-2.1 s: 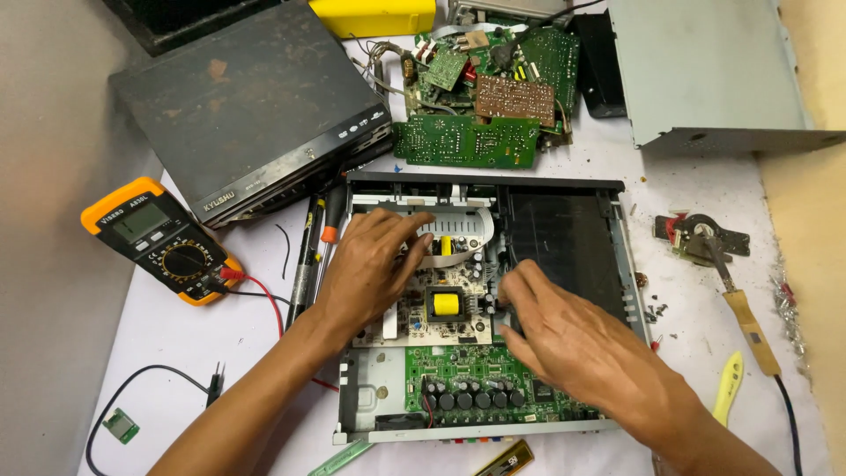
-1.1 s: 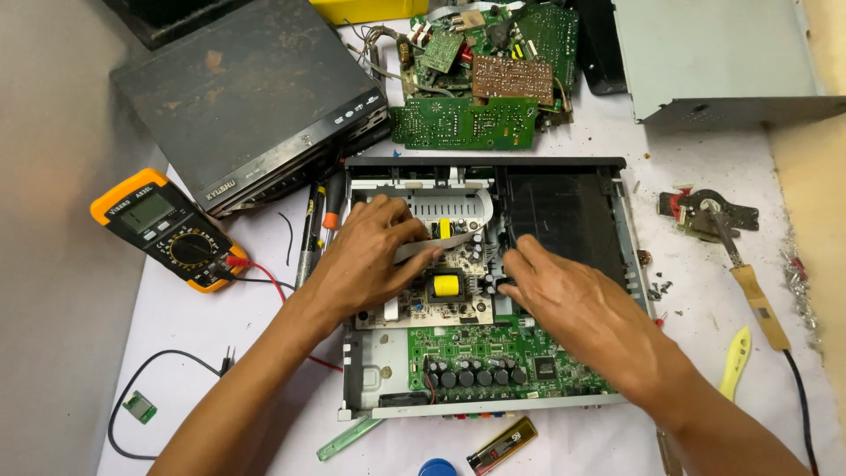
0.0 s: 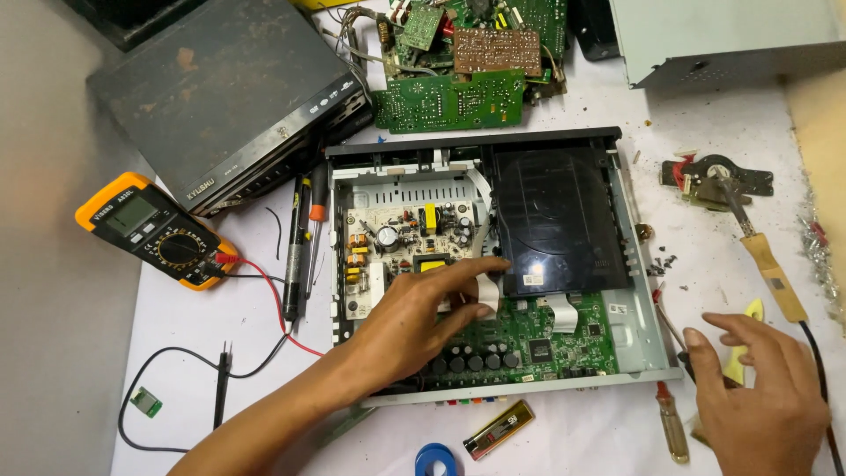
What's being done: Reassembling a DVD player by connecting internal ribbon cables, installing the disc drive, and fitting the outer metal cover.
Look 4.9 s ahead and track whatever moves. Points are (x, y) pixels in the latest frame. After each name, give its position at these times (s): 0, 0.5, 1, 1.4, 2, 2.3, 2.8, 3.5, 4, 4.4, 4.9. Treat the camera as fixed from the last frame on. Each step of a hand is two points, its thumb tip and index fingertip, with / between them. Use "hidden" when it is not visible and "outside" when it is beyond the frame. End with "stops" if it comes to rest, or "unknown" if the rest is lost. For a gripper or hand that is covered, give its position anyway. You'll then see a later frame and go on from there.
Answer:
long white ribbon cable: (485, 245) (479, 236) (476, 233) (474, 223) (474, 223) (474, 223) (474, 223) (474, 223) (474, 223) (479, 238) (484, 246)
left hand: (486, 313)/(506, 264) (484, 308)/(500, 259) (455, 263)/(460, 225) (368, 187)/(372, 174) (367, 188)/(372, 179) (366, 189)/(371, 181) (368, 190)/(373, 181) (369, 189)/(374, 183) (373, 192)/(380, 183) (440, 266)/(468, 241) (447, 263)/(472, 259)
right hand: (688, 334)/(708, 319) (498, 327)/(490, 309) (506, 312)/(501, 296) (500, 314)/(497, 299) (502, 321)/(495, 301) (501, 319)/(495, 300) (495, 314)/(492, 299) (490, 312)/(493, 300) (504, 326)/(497, 303) (581, 379)/(577, 358) (581, 378)/(583, 360)

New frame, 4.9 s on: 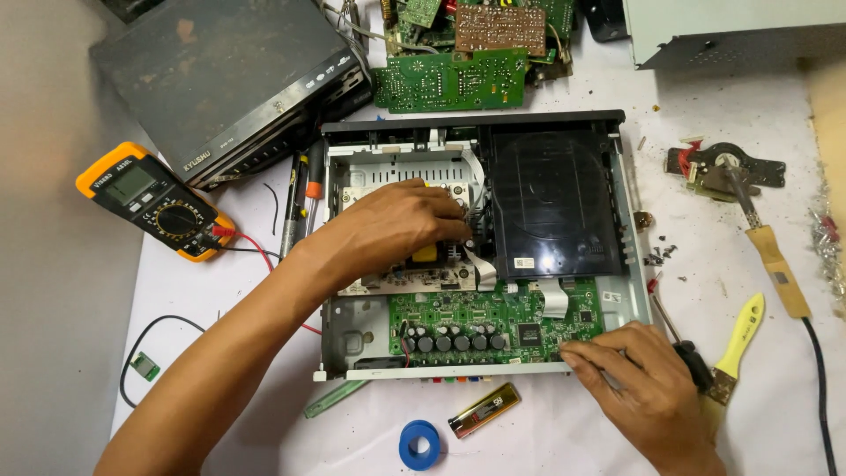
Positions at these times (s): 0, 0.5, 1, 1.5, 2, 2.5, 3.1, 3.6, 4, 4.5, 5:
left hand: (438, 240)/(463, 237) (461, 219)/(472, 220) (484, 283)/(484, 257) (482, 269)/(483, 249) (430, 254)/(441, 234) (361, 247)/(370, 244) stops
right hand: (566, 360)/(569, 342) (567, 358)/(568, 342) (567, 357)/(566, 343) (565, 357)/(565, 342) (597, 333)/(600, 317) (546, 343)/(537, 318) (508, 296)/(511, 290) (530, 283)/(502, 285) (542, 288)/(502, 286) (523, 295)/(508, 284) (517, 300)/(513, 285)

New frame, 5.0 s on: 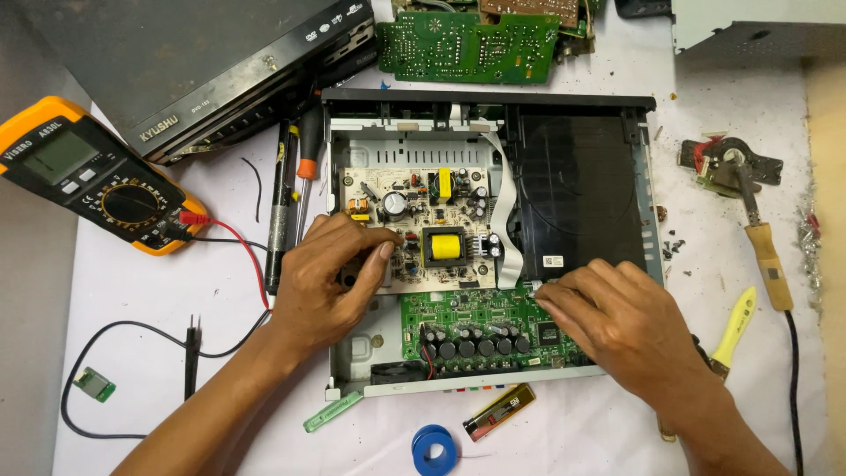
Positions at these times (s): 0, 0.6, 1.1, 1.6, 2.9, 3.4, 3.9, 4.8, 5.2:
left hand: (389, 247)/(395, 244) (389, 247)/(395, 245) (388, 247)/(395, 245) (388, 247)/(394, 243) (389, 248)/(396, 246) (407, 331)/(433, 317) (419, 344)/(422, 329) (420, 343)/(414, 340) (412, 341)/(401, 351)
right hand: (544, 303)/(543, 289) (542, 302)/(543, 293) (558, 294)/(539, 290) (549, 296)/(535, 289) (537, 297)/(538, 289) (607, 362)/(604, 330) (640, 406)/(628, 394) (618, 392)/(619, 382) (612, 391)/(615, 382)

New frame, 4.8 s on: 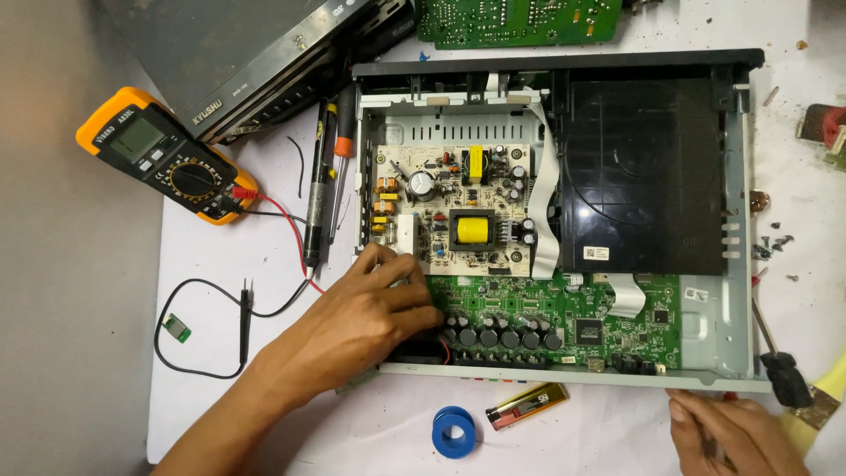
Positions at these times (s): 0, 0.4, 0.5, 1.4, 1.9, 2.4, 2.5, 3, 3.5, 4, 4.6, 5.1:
left hand: (435, 324)/(432, 320) (429, 321)/(419, 329) (431, 324)/(415, 330) (417, 318)/(406, 342) (419, 319)/(429, 324) (409, 321)/(420, 330) (410, 327)/(420, 331) (419, 328)/(440, 325) (348, 312)/(346, 312) (332, 281)/(339, 276) (347, 279)/(351, 279) (528, 290)/(560, 246)
right hand: (677, 402)/(680, 392) (669, 400)/(675, 391) (669, 400)/(676, 392) (658, 402)/(669, 395) (660, 397)/(664, 385) (678, 387)/(668, 370) (679, 385)/(667, 361) (691, 395)/(693, 391) (746, 430)/(746, 421) (722, 332)/(739, 307) (662, 281)/(676, 253) (672, 283)/(680, 263)

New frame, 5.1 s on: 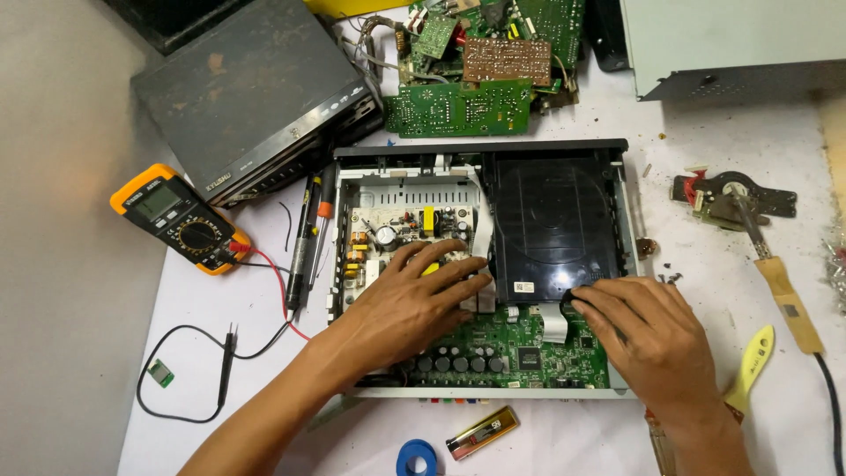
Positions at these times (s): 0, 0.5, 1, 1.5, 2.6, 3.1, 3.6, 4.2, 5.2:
black metal cover with grey underside: (738, 44) (738, 44) (738, 44) (738, 44) (738, 44) (738, 44) (738, 44) outside hidden
left hand: (467, 317)/(489, 280) (476, 261)/(487, 233) (444, 253)/(454, 228) (312, 245)/(315, 222) (323, 251)/(328, 225) (321, 249)/(328, 224) (320, 249)/(327, 224) (325, 252)/(331, 225) (283, 235)/(260, 173)
right hand: (580, 309)/(581, 291) (586, 302)/(584, 288) (585, 304)/(586, 284) (581, 312)/(583, 274) (590, 368)/(587, 348) unknown

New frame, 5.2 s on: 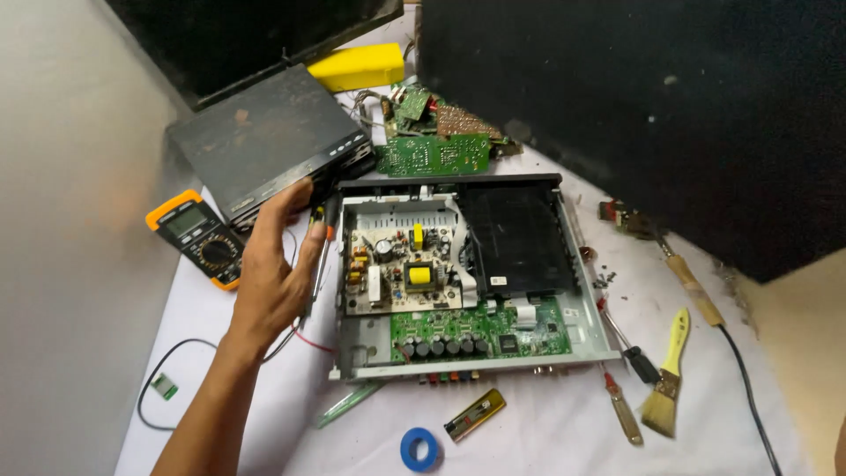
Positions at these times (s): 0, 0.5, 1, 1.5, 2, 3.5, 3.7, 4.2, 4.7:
black metal cover with grey underside: hidden (505, 302) (478, 294) (484, 284) (483, 278) (474, 268) (475, 262) stops
left hand: (322, 226)/(306, 181) (330, 344)/(323, 272) (315, 342)/(315, 306) (324, 320)/(323, 284) (340, 320)/(327, 277) (342, 301)/(324, 279) (342, 299)/(328, 266) (344, 300)/(328, 267) (343, 299)/(334, 263)

